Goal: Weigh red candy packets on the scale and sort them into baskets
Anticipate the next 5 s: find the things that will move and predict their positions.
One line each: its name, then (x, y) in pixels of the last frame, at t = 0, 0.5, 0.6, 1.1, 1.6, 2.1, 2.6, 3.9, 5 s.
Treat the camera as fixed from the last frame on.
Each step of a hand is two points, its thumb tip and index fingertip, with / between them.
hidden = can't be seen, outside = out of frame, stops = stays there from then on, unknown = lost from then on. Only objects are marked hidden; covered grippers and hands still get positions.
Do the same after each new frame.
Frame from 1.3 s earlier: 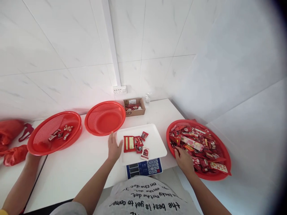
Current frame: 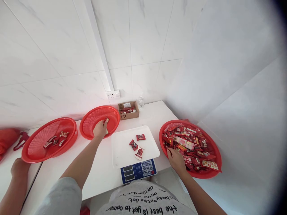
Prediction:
bunch of small red and white candy packets: (138, 146) (140, 144) (140, 143) (130, 137) (99, 120) (103, 123) (108, 127) stops
red packet with yellow print: hidden hidden hidden hidden hidden hidden hidden (152, 144) (145, 144)
left hand: (107, 121)/(106, 122) (146, 156)/(145, 139) (147, 153)/(146, 139) (132, 136)/(132, 134) (104, 118)/(101, 117) (115, 125)/(113, 121) (133, 148)/(132, 145) (134, 143)/(134, 141) (133, 143)/(132, 141)
right hand: (168, 150)/(167, 149) (168, 150)/(166, 149) (168, 150)/(166, 149) (168, 150)/(166, 149) (168, 150)/(166, 150) (169, 150)/(167, 147) (175, 147)/(170, 145) (145, 142)/(143, 138) (140, 139)/(142, 144)

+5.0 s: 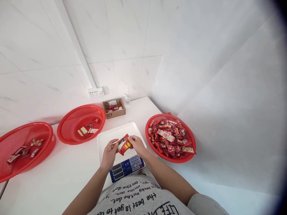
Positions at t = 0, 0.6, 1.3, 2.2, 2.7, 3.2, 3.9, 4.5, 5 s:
red packet with yellow print: (125, 145) (118, 142) (110, 149) stops
narrow red candy bar with white label: hidden (131, 141) (131, 141) (128, 140) (121, 140) hidden hidden hidden hidden
flat orange-red packet: hidden hidden hidden hidden hidden hidden (132, 139) (161, 139) (159, 133)
left hand: (119, 142)/(119, 140) (124, 157)/(123, 146) (122, 157)/(120, 146) (138, 143)/(136, 132) (126, 149)/(126, 140) (123, 153)/(122, 143) stops
right hand: (127, 137)/(128, 141) (152, 137)/(150, 134) (154, 135)/(153, 133) (156, 146)/(155, 139) (156, 146)/(155, 139) (162, 138)/(158, 136) (138, 134)/(138, 132) (164, 133)/(163, 130) (169, 150)/(170, 137)

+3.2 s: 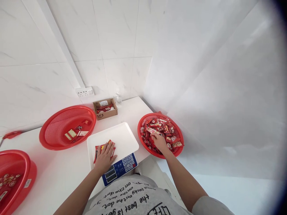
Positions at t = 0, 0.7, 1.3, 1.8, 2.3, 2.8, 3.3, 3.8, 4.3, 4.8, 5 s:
red packet with yellow print: (102, 150) (102, 150) (102, 150) (102, 150) (102, 150) (102, 150) (102, 150) (102, 150) (102, 150) (106, 149) (108, 148)
flat orange-red packet: hidden (126, 139) (152, 137) (150, 133) stops
bunch of small red patterned candy packets: hidden hidden hidden hidden hidden (171, 131) (131, 139) (113, 139) (112, 138) (115, 139) (117, 139)
small dark red candy packet: hidden hidden hidden hidden hidden hidden (132, 147) (120, 150) (134, 141) hidden hidden
left hand: (116, 155)/(114, 144) (115, 155)/(114, 144) (115, 154)/(115, 145) (115, 155)/(115, 145) (115, 155)/(115, 145) (115, 155)/(115, 146) (115, 156)/(113, 143) (118, 157)/(114, 143) (119, 156)/(119, 141) (119, 148)/(115, 137) (122, 148)/(121, 136)
right hand: (153, 137)/(150, 135) (130, 134)/(130, 133) (155, 132)/(154, 128) (160, 148)/(161, 135) (166, 132)/(169, 130) (167, 127)/(167, 127) (129, 138)/(129, 137) (122, 145)/(121, 138) (136, 144)/(133, 141) (148, 144)/(148, 137) (148, 143)/(148, 138)

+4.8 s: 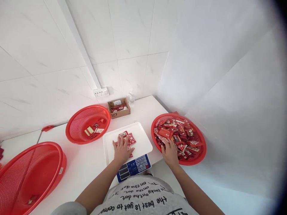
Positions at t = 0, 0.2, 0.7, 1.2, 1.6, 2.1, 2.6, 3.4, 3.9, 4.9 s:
red plastic basket: (30, 178) (30, 178) (30, 178) (30, 178) (30, 178) (30, 178) (30, 178) (30, 178) (62, 179) (87, 127)
red plastic basket: (88, 124) (88, 124) (88, 124) (88, 124) (88, 124) (69, 132) (47, 140) (33, 151) (22, 160) (22, 160)
red packet with pale yellow stripes: (89, 131) (89, 131) (89, 131) (89, 131) (89, 131) (89, 131) (57, 145) hidden hidden (38, 165)
bunch of small red and white candy packets: (98, 129) (98, 129) (98, 129) (98, 129) (98, 129) (98, 129) (65, 138) hidden hidden (46, 154)
red packet with yellow print: (121, 148) (123, 147) (124, 150) (131, 149) stops
left hand: (132, 147)/(128, 136) (136, 148)/(134, 136) (132, 148)/(131, 136) (133, 142)/(130, 135) (94, 140)/(91, 136) (76, 151)/(72, 148) (69, 149)/(65, 148) unknown

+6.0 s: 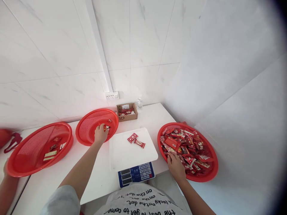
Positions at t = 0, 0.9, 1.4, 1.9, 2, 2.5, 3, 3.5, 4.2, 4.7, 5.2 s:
red packet with yellow print: (104, 129) (97, 133) stops
narrow red candy bar with white label: (106, 128) (96, 138) (96, 138) (96, 138) (96, 138) (96, 138) (96, 138) hidden hidden hidden hidden
bunch of small red patterned candy packets: (136, 141) (124, 131) (104, 132) stops
handful of red candy packets: hidden hidden hidden (177, 148) (179, 149) (149, 142) (133, 147) (134, 145) (130, 148) (130, 151) (130, 151)
left hand: (109, 129)/(106, 125) (122, 135)/(124, 133) (123, 147)/(122, 140) (125, 152)/(124, 147) (125, 152)/(125, 147) (126, 153)/(125, 146) (137, 160)/(137, 147) (139, 150)/(134, 137) (133, 152)/(130, 142) (133, 153)/(129, 143) (133, 154)/(129, 144)
right hand: (169, 156)/(166, 154) (169, 156)/(165, 153) (168, 156)/(169, 145) (180, 152)/(177, 150) (183, 151)/(180, 150) (151, 144)/(150, 140) (162, 151)/(160, 146) (172, 159)/(171, 152) (168, 153)/(170, 149) (168, 155)/(168, 150) (169, 152)/(168, 152)

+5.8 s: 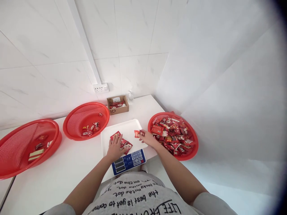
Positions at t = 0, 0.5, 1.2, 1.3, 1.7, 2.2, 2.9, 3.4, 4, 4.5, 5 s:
small red candy packet: (139, 134) (131, 137) (129, 132) (128, 133) (127, 132) hidden hidden hidden hidden hidden hidden
left hand: (127, 147)/(122, 135) (124, 147)/(120, 136) (133, 144)/(131, 134) (132, 143)/(129, 134) (130, 143)/(128, 133) (128, 145)/(131, 135) (131, 144)/(132, 133) (134, 140)/(133, 132) (136, 148)/(135, 136) (133, 146)/(133, 136) (130, 141)/(130, 139)
right hand: (139, 135)/(138, 133) (140, 138)/(138, 133) (154, 140)/(152, 138) stops

